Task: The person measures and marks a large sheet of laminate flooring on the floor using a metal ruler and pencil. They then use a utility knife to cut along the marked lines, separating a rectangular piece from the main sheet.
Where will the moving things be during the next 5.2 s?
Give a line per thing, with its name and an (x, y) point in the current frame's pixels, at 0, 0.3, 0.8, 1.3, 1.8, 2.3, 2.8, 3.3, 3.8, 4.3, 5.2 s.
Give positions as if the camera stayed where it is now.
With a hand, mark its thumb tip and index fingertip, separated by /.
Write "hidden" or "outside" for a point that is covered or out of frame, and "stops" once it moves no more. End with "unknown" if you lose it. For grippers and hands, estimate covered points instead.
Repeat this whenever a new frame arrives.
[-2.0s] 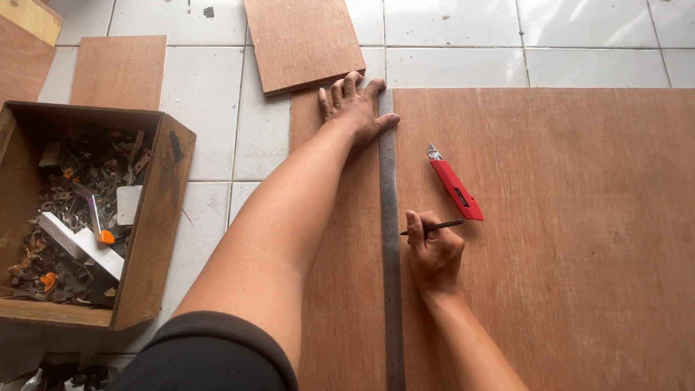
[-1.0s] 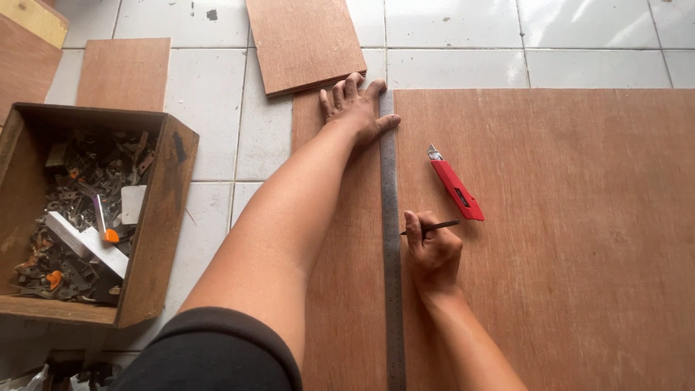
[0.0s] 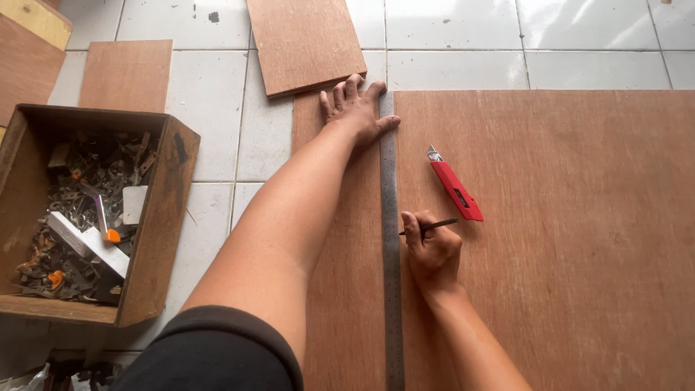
long metal ruler: (390, 241) (388, 242) (392, 246) (394, 256) (396, 254) (394, 254) (395, 255) (395, 257) (394, 255) (397, 256) (400, 259)
dark pencil: (430, 227) (428, 227) (411, 298) (411, 311) (411, 309) (410, 309) (410, 310) (493, 282) (665, 384) stops
red utility knife: (455, 187) (455, 187) (455, 187) (455, 187) (455, 187) (455, 187) (455, 187) (455, 187) (430, 209) (412, 211) (416, 262)
left hand: (399, 119)/(382, 93) (398, 118)/(382, 92) (394, 156)/(385, 111) (394, 231)/(392, 177) (395, 232)/(392, 176) (395, 230)/(392, 174) (396, 232)/(392, 175) (396, 244)/(388, 180) stops
right hand: (406, 212)/(406, 231) (406, 212)/(406, 233) (383, 300)/(395, 268) (393, 314)/(395, 283) (393, 313)/(395, 283) (392, 313)/(393, 283) (391, 313)/(392, 288) (487, 254)/(495, 221) (426, 197)/(417, 206) (398, 220)/(405, 231) (400, 278)/(409, 281)

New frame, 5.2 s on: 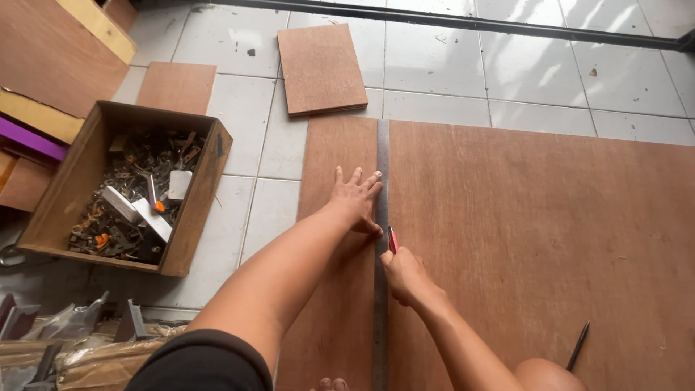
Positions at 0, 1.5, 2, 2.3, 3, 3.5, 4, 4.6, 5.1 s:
long metal ruler: (381, 250) (379, 246) (376, 250) (378, 252) (354, 238) (350, 235) (340, 251) (335, 240) (332, 200)
dark pencil: (578, 348) (578, 348) (578, 348) (578, 348) (578, 348) (578, 348) (578, 348) (582, 326) (345, 122)
red utility knife: (393, 244) (391, 218) (389, 253) (403, 261) (431, 245) stops
left hand: (376, 235)/(375, 188) (378, 234)/(376, 187) (378, 236)/(377, 186) (382, 237)/(385, 183) (370, 213)/(360, 177) (337, 213)/(320, 186) (315, 234)/(299, 224) (344, 205)/(326, 171) (342, 203)/(325, 171)
right hand: (380, 254)/(387, 264) (383, 226)/(387, 241) (381, 269)/(388, 282) (401, 274)/(400, 288) (362, 276)/(369, 249) (332, 284)/(348, 249) (326, 317)/(330, 284) (578, 321)/(580, 336) (346, 139)/(345, 133)

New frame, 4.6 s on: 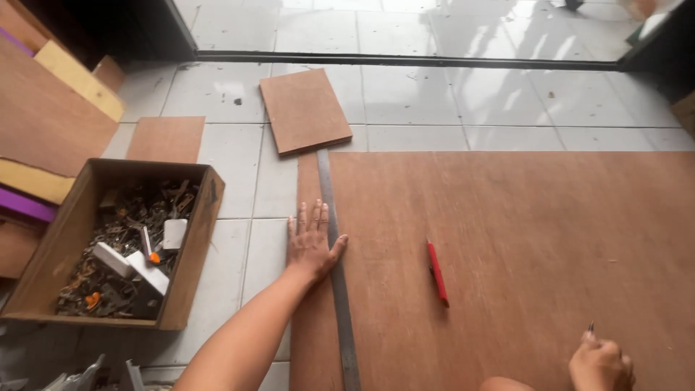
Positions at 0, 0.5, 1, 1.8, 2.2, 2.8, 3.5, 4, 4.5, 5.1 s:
long metal ruler: (338, 272) (331, 232) (325, 218) (295, 264) (302, 265) (304, 266) (309, 261) (309, 266) (310, 267) (310, 274)
dark pencil: (591, 331) (338, 157) (321, 133) (320, 137) (317, 140) (319, 140) (317, 138) (317, 142) (320, 142) (342, 227)
left hand: (344, 236)/(322, 204) (341, 233)/(321, 205) (337, 230)/(319, 200) (344, 281)/(301, 271) (343, 279)/(311, 269) (341, 283)/(308, 271) (342, 284)/(312, 270) (341, 285)/(315, 274) (340, 281)/(317, 274) (339, 279)/(319, 279)
right hand: (586, 327)/(591, 342) (338, 172)/(337, 167) (317, 152)/(314, 142) (311, 155)/(312, 147) (308, 156)/(312, 147) (309, 156)/(313, 148) (308, 155)/(311, 149) (309, 155)/(311, 149) (317, 152)/(314, 146) (321, 235)/(316, 236)

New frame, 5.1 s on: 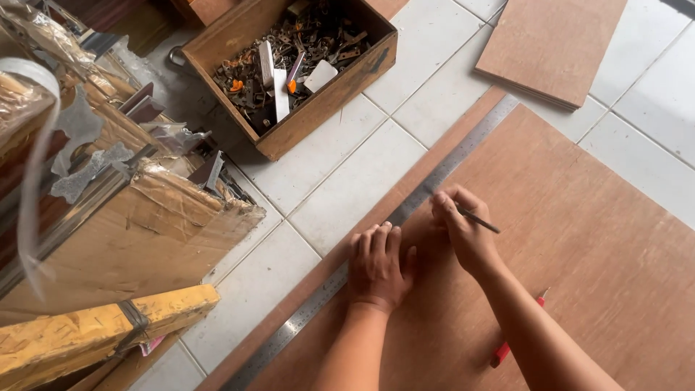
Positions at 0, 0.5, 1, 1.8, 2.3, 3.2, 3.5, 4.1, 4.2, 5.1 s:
long metal ruler: (395, 219) (396, 222) (396, 218) (393, 222) (392, 224) (393, 225) (392, 226) (398, 223) (391, 232) (525, 292)
dark pencil: (467, 213) (449, 225) (465, 214) (455, 227) (455, 225) (456, 225) (455, 224) (630, 341) (625, 332) (565, 261)
left hand: (415, 248)/(398, 231) (409, 244)/(396, 237) (411, 246)/(395, 231) (416, 249)/(403, 220) (416, 252)/(403, 220) (416, 252)/(403, 219) (416, 251)/(403, 219) (422, 252)/(404, 222) (410, 256)/(393, 227) (503, 318)/(487, 301)
right hand: (438, 197)/(432, 193) (420, 220)/(411, 210) (441, 204)/(434, 195) (431, 217)/(429, 209) (433, 217)/(432, 208) (434, 219)/(433, 213) (432, 220)/(432, 212) (624, 320)/(623, 298) (624, 333)/(617, 299) (514, 351)/(518, 335)

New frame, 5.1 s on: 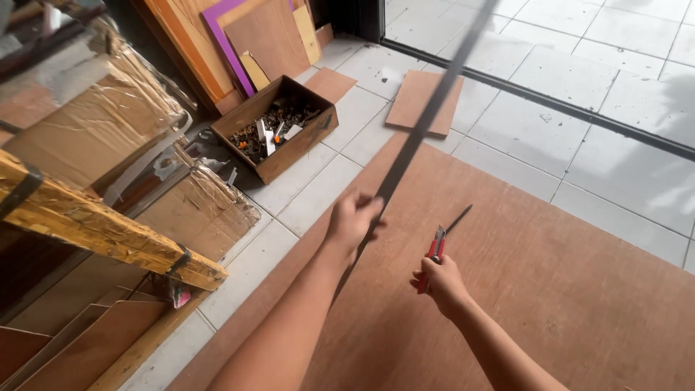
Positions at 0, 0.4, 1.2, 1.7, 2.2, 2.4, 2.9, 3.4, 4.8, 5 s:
long metal ruler: (389, 187) (421, 197) (439, 261) (425, 247) (412, 237) (411, 235) (414, 235) (417, 238) stops
red utility knife: (432, 260) (455, 212) (513, 303) (446, 256) (436, 253) stops
left hand: (380, 199)/(377, 201) (387, 92)/(377, 91) (408, 243)/(402, 253) (379, 231)/(369, 207) (376, 229)/(368, 201) (376, 227)/(368, 201) (376, 226)/(367, 201) (376, 228)/(367, 205) (382, 233)/(378, 211) (382, 234)/(378, 211)
right hand: (422, 263)/(426, 258) (424, 231)/(438, 210) (514, 325)/(521, 319) (452, 276)/(449, 254) (440, 265)/(440, 250) (443, 260)/(444, 246) (441, 261)/(446, 250) stops

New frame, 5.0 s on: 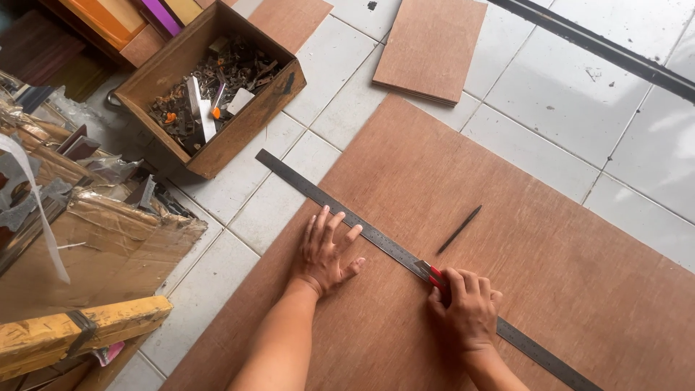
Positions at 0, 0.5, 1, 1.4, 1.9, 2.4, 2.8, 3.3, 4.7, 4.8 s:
long metal ruler: (413, 264) (410, 264) (410, 263) (410, 262) (409, 262) (398, 254) (386, 243) (389, 248) (391, 253) (401, 253)
red utility knife: (437, 278) (438, 281) (437, 279) (438, 280) (437, 279) (427, 211) (344, 182) (331, 189) (421, 267) (430, 256)
left hand: (364, 261)/(359, 229) (364, 261)/(359, 228) (364, 260)/(359, 228) (363, 261)/(359, 226) (364, 262)/(358, 228) (363, 257)/(358, 228) (360, 257)/(358, 229) (360, 259)/(353, 235) (348, 255)/(343, 220) (333, 244)/(328, 209)
right hand: (439, 291)/(446, 275) (439, 290)/(447, 276) (438, 290)/(447, 276) (438, 290)/(446, 277) (439, 290)/(446, 276) (420, 217)/(424, 231) (341, 192)/(349, 194) (340, 205)/(345, 200) (422, 276)/(429, 268) (430, 278)/(428, 266)

